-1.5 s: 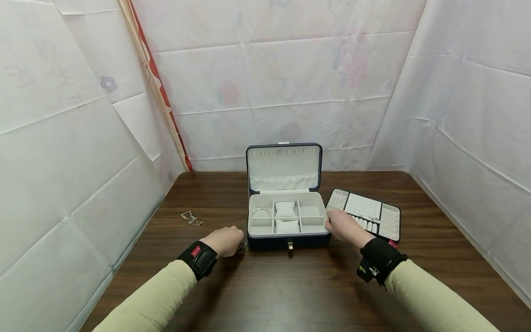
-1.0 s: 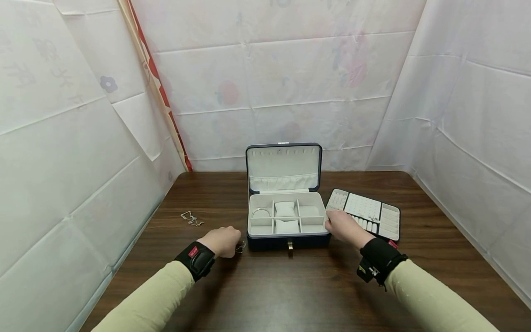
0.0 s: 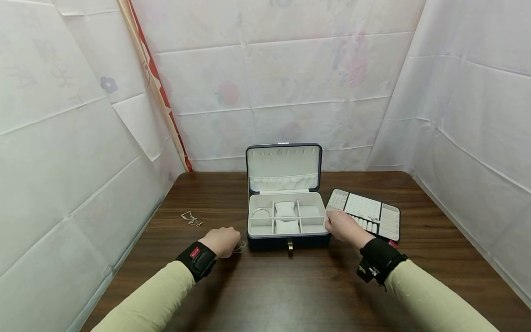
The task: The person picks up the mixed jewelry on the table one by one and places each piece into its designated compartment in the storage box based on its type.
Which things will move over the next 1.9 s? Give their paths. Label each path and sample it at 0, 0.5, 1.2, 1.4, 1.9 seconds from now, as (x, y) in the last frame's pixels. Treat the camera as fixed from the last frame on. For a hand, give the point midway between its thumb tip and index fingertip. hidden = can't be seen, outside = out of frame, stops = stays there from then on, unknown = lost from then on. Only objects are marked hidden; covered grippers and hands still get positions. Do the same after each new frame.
thin silver chain necklace: (239, 248) (235, 247) (230, 225) (233, 218) hidden
left hand: (222, 249) (220, 243) (216, 220) (216, 209) unknown

